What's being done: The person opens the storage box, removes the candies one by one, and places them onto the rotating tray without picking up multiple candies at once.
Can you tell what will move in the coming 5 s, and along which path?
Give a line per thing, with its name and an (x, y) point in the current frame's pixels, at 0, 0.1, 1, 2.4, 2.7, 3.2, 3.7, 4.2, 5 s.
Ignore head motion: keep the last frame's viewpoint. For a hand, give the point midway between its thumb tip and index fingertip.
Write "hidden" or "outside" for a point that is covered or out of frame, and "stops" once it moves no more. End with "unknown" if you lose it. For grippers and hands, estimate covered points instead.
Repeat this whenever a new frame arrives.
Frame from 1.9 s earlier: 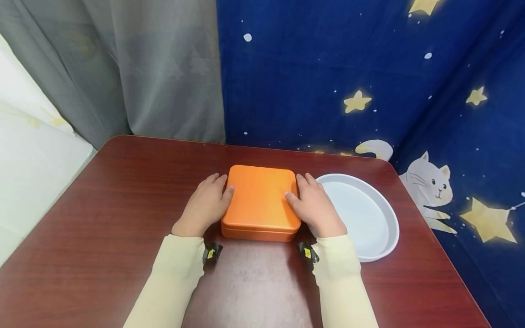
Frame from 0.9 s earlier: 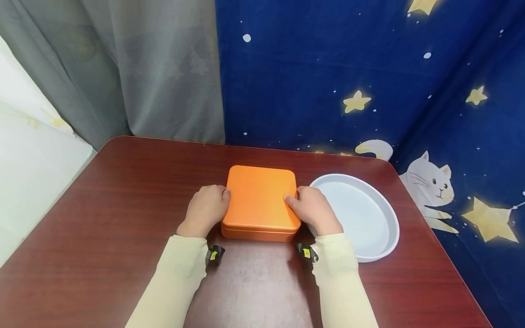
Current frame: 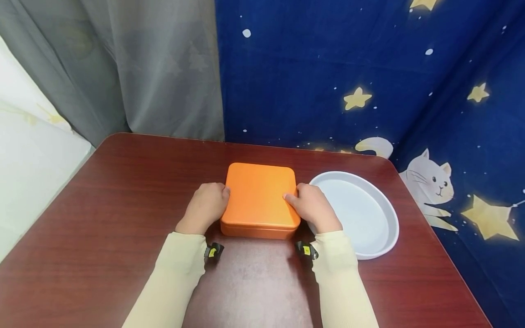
orange square lid: (261, 195) (260, 194) (260, 193) (261, 193) (261, 193) (260, 194) (261, 193) (261, 189) (265, 180)
left hand: (223, 192) (223, 192) (222, 193) (224, 190) (225, 190) (226, 192) (226, 191) (225, 184) (225, 176)
right hand: (285, 197) (285, 197) (283, 198) (285, 196) (286, 196) (286, 196) (288, 193) (289, 191) (293, 182)

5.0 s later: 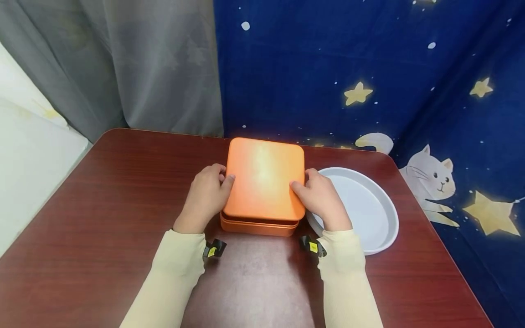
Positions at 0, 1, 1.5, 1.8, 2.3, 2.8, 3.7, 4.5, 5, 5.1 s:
orange square lid: (265, 179) (258, 174) (256, 173) (257, 167) (258, 177) (258, 178) (192, 169) (145, 206) (147, 212) (149, 213)
left hand: (224, 174) (212, 169) (207, 172) (204, 171) (208, 169) (211, 166) (148, 155) (101, 198) (103, 206) (105, 208)
right hand: (294, 179) (294, 175) (295, 177) (296, 177) (299, 169) (298, 164) (231, 162) (183, 197) (186, 200) (186, 200)

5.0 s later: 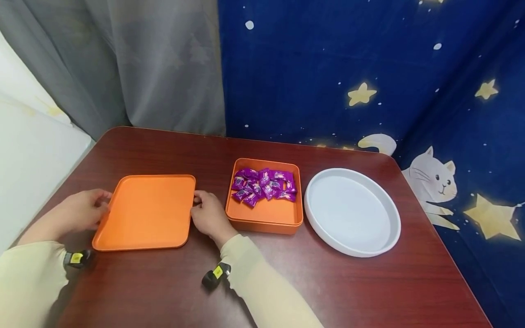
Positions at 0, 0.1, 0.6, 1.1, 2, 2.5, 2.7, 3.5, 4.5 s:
orange square lid: (148, 211) (151, 213) (154, 213) (164, 209) (183, 195) stops
orange square storage box: (264, 197) (264, 197) (264, 197) (264, 197) (264, 197) (264, 197) (264, 197) (265, 200) (266, 210)
left hand: (105, 205) (107, 206) (111, 208) (124, 203) (145, 187) (199, 175) (222, 180) (225, 186) (229, 180)
right hand: (187, 200) (188, 200) (183, 201) (188, 194) (292, 171) (299, 177) (297, 179) (290, 188) (292, 194)

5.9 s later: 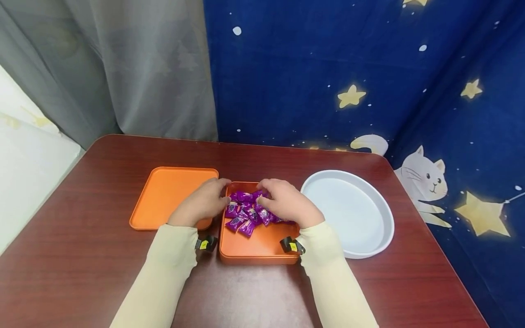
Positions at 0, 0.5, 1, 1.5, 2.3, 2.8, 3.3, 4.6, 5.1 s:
purple wrapped candy: hidden hidden hidden hidden hidden (263, 199) (267, 197) (329, 190) (332, 195)
right hand: (252, 196) (248, 200) (249, 205) (253, 211) (255, 205) (255, 199) (260, 197) (325, 190) (328, 195)

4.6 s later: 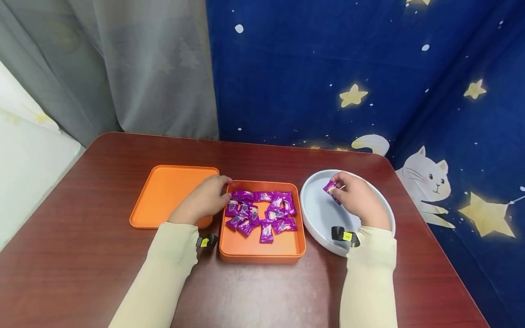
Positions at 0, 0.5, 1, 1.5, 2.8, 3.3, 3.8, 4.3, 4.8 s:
purple wrapped candy: (331, 190) (334, 195) (337, 199) (334, 206) stops
right hand: (327, 190) (329, 195) (332, 200) (334, 198) (317, 188) (300, 187) (288, 188) (271, 195) (263, 200)

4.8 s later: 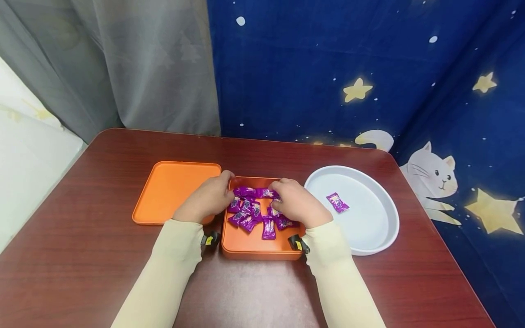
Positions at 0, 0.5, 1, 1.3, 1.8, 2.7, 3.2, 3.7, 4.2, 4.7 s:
purple wrapped candy: (275, 199) (272, 200) (268, 201) (268, 201) (267, 202) (267, 196) (269, 195) (270, 193) (275, 190) (293, 181)
right hand: (265, 197) (266, 196) (263, 201) (260, 202) (262, 203) (258, 199) (260, 196) (262, 196) (268, 190) (285, 183)

